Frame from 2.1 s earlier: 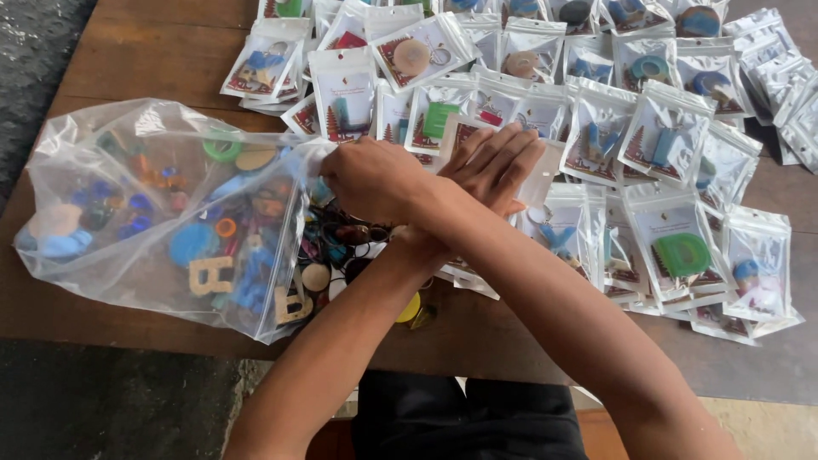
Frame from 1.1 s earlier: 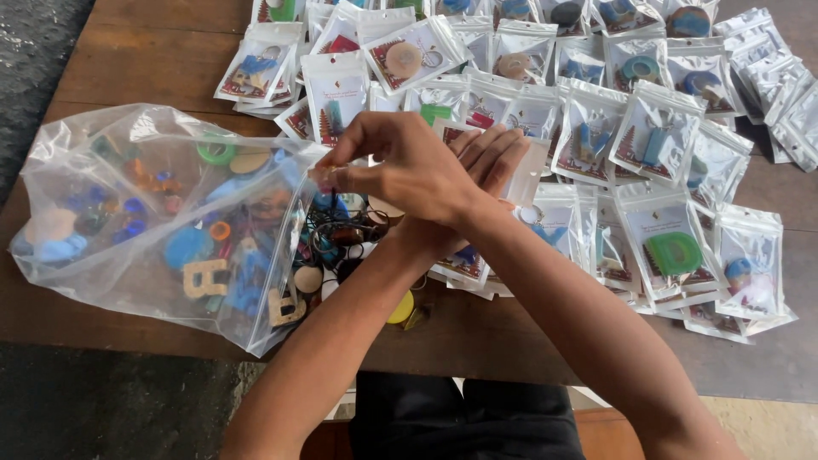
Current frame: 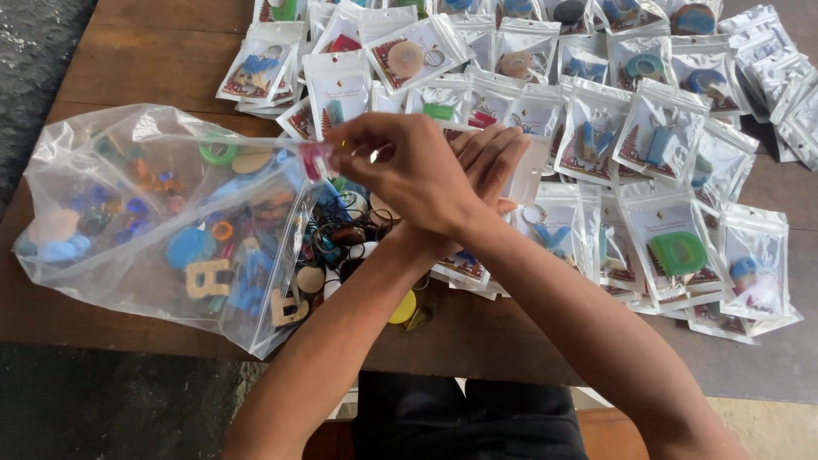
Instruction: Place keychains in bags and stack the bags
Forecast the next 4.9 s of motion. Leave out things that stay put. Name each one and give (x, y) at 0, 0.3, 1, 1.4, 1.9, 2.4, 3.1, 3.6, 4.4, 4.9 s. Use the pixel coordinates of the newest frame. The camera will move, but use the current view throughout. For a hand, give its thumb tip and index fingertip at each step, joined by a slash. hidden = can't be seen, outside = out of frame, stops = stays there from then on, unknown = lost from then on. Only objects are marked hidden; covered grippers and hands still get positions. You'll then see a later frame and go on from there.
pink letter keychain: (314, 160) (401, 119) (597, 165) (606, 166) (595, 178) (569, 194) (563, 191) (569, 187) (576, 259) (552, 225)
small white zip pouch: (492, 166) (500, 166) (519, 165) (522, 169) (517, 172) (532, 187) (575, 187) (587, 186) (574, 242) (550, 207)
left hand: (526, 203)/(528, 140) (499, 180)/(506, 141) (526, 208)/(520, 137) (535, 210)/(524, 140) (540, 218)/(528, 147) (549, 234)/(547, 169) (520, 179)/(506, 129) (535, 206)/(534, 168) (538, 205)/(524, 224) (504, 171)/(503, 195)
right hand: (341, 166)/(332, 153) (423, 137)/(421, 119) (588, 178)/(585, 155) (600, 178)/(596, 153) (594, 190)/(589, 171) (567, 203)/(574, 188) (556, 209)/(551, 203) (581, 196)/(567, 195) (548, 199)/(556, 218) (537, 200)/(539, 210)

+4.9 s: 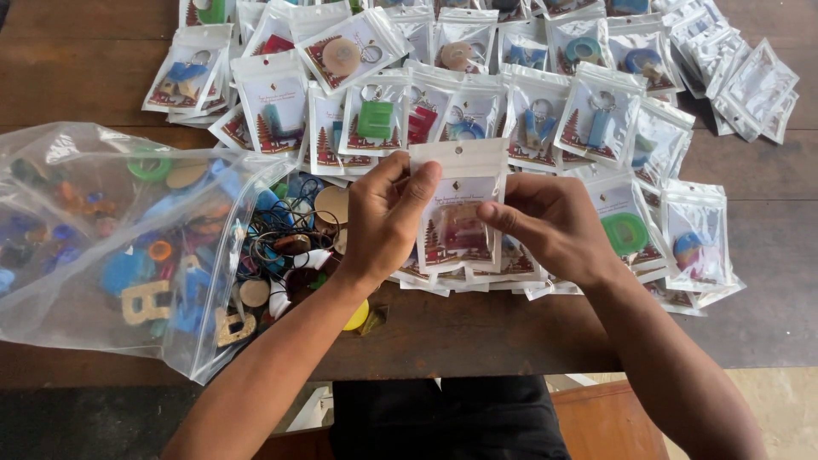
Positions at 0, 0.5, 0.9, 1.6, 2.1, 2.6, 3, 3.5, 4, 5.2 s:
pink letter keychain: (463, 227) (744, 136) (747, 189) (704, 170) stops
small white zip pouch: (459, 208) (756, 110) (747, 172) (707, 160) stops
small white zip pouch: (759, 88) (759, 88) (759, 88) (759, 88) (758, 79) (634, 166) (445, 257) (474, 224) (455, 223) (365, 203)
left hand: (432, 171)/(437, 194) (432, 170)/(458, 189) (440, 177)/(464, 197) (441, 175)/(465, 195) (437, 176)/(459, 197) (436, 196)/(464, 185) (451, 242)/(495, 182) (480, 266)/(482, 188) (496, 272)/(482, 171) (463, 200)/(468, 154)
right hand: (466, 198)/(472, 208) (800, 109)/(795, 104) (772, 157)/(763, 162) (742, 123)/(794, 98) (779, 105)/(790, 91) (695, 149)/(710, 168) (504, 212)/(481, 202) (530, 223)/(513, 182) (497, 220)/(506, 235) (357, 272)/(301, 272)

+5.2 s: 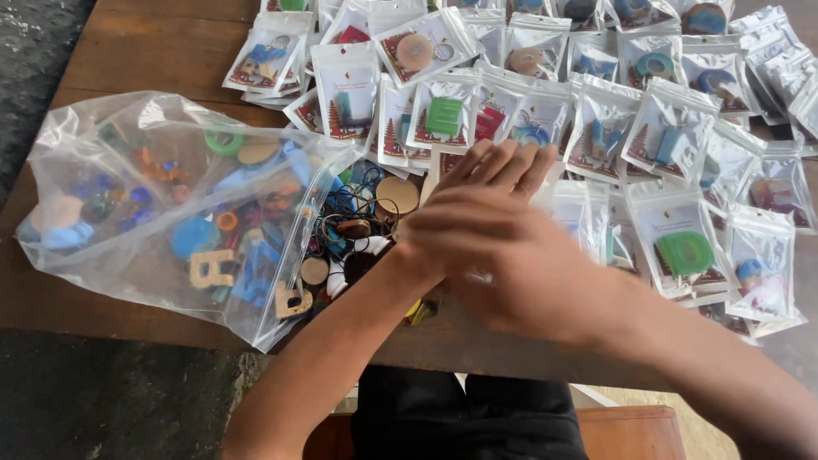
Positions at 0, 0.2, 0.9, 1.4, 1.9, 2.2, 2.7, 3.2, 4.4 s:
blue and wood Y keychain: hidden hidden hidden hidden hidden hidden hidden (471, 179) (571, 205)
small white zip pouch: (492, 183) (493, 180) (483, 179) (487, 181) (485, 180) (485, 179) (483, 183) hidden (513, 197)
left hand: (532, 199)/(549, 153) (533, 214)/(548, 148) (526, 212)/(534, 148) (531, 211)/(538, 146) (528, 213)/(536, 148) (527, 214)/(534, 147) (524, 211)/(525, 146) (523, 215)/(512, 153) (563, 234)/(561, 158)
right hand: (446, 254)/(397, 247) (343, 281)/(293, 259) (229, 267)/(203, 245) (247, 242)/(223, 183) (275, 240)/(268, 226) (279, 229)/(253, 214) (314, 233)/(319, 215) (476, 206)/(475, 201) (573, 212)/(576, 193)

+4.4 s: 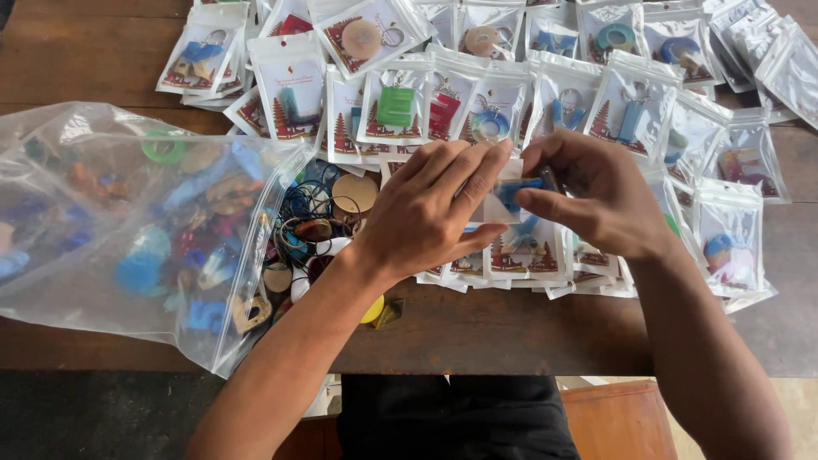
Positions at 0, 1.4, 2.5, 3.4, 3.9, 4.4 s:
blue and wood Y keychain: (518, 194) (510, 187) (498, 199) (517, 201) (495, 192) (530, 181)
small white zip pouch: (458, 189) (503, 174) (517, 187) (541, 191) (531, 186) (556, 146)
left hand: (515, 224)/(502, 145) (467, 189)/(464, 123) (479, 209)/(473, 126) (478, 220)/(501, 143) (480, 208)/(492, 151) (474, 203)/(484, 184)
right hand: (519, 201)/(523, 181) (521, 192)/(511, 177) (522, 221)/(511, 200) (578, 212)/(529, 194) (525, 204)/(516, 194) (572, 141)/(568, 155)

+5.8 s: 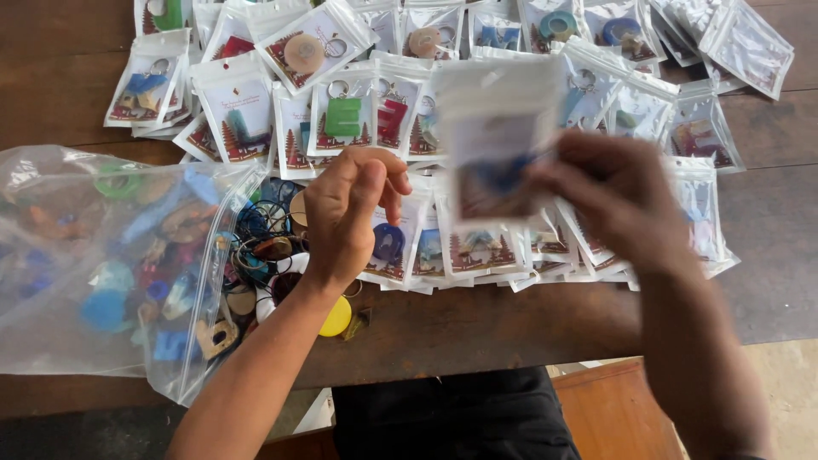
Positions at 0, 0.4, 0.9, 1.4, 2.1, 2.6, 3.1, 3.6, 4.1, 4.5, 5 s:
blue and wood Y keychain: (496, 176) (767, 105) (694, 137) stops
blue and wood R keychain: hidden hidden hidden hidden hidden hidden (517, 182) (519, 177) (497, 212) (493, 214) (476, 221)
small white zip pouch: (498, 138) (768, 86) (696, 126) stops
small white zip pouch: (748, 47) (748, 47) (748, 47) (629, 112) (417, 226) (442, 212) (440, 204) (439, 203) (441, 208) stops
left hand: (383, 164)/(404, 177) (384, 166)/(411, 178) (388, 163)/(413, 177) (385, 166)/(409, 169) (445, 310)/(439, 169) (482, 252)/(449, 165) (476, 236)/(446, 157) (473, 239)/(438, 154) (477, 252)/(446, 157) (479, 257)/(448, 164) (477, 255)/(453, 164)
right hand: (553, 167)/(552, 167) (815, 78)/(806, 97) (744, 91)/(783, 57) (810, 62)/(789, 83) (464, 199)/(446, 185) (484, 205)/(478, 221) (524, 192)/(520, 159) (535, 195)/(551, 164) (518, 230)/(522, 222) (518, 225)/(516, 213) (504, 221)/(496, 205)

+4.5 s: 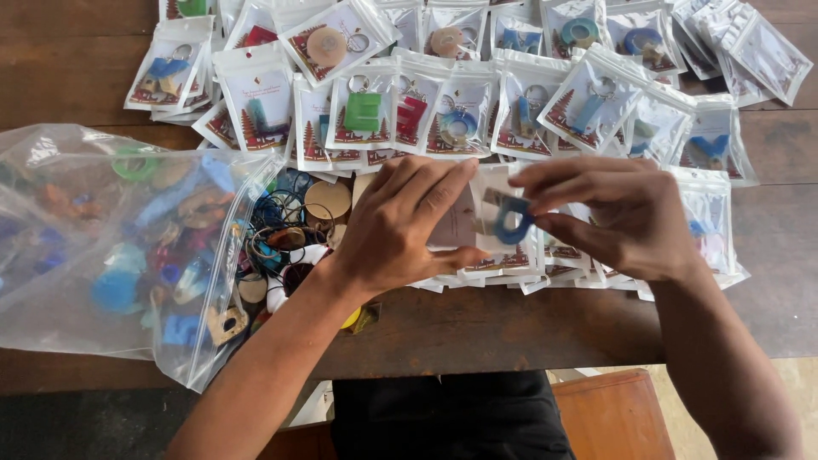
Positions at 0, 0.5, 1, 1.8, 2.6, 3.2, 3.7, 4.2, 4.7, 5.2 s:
blue and wood R keychain: (506, 216) (489, 221) (468, 229) (459, 220) (452, 270) (441, 246) (771, 99) (703, 140) stops
small white zip pouch: (460, 207) (458, 209) (465, 221) (489, 219) (462, 244) (446, 225) (781, 77) (707, 127) stops
small white zip pouch: (769, 54) (769, 54) (769, 54) (769, 54) (769, 54) (769, 54) (769, 54) (769, 54) (804, 35) (555, 185)
left hand: (491, 257)/(467, 162) (489, 256)/(471, 163) (499, 263)/(483, 175) (449, 201)/(446, 160) (461, 209)/(445, 232) (424, 179)/(431, 216) (402, 167)/(437, 176) (401, 168)/(435, 178) (400, 166)/(434, 176) (451, 277)/(459, 151)
right hand: (534, 227)/(533, 215) (519, 222)/(513, 206) (496, 242)/(494, 187) (505, 222)/(512, 187) (483, 219)/(486, 229) (472, 226)/(479, 231) outside (766, 95)/(810, 61) outside/(808, 78) (609, 185)/(602, 191)

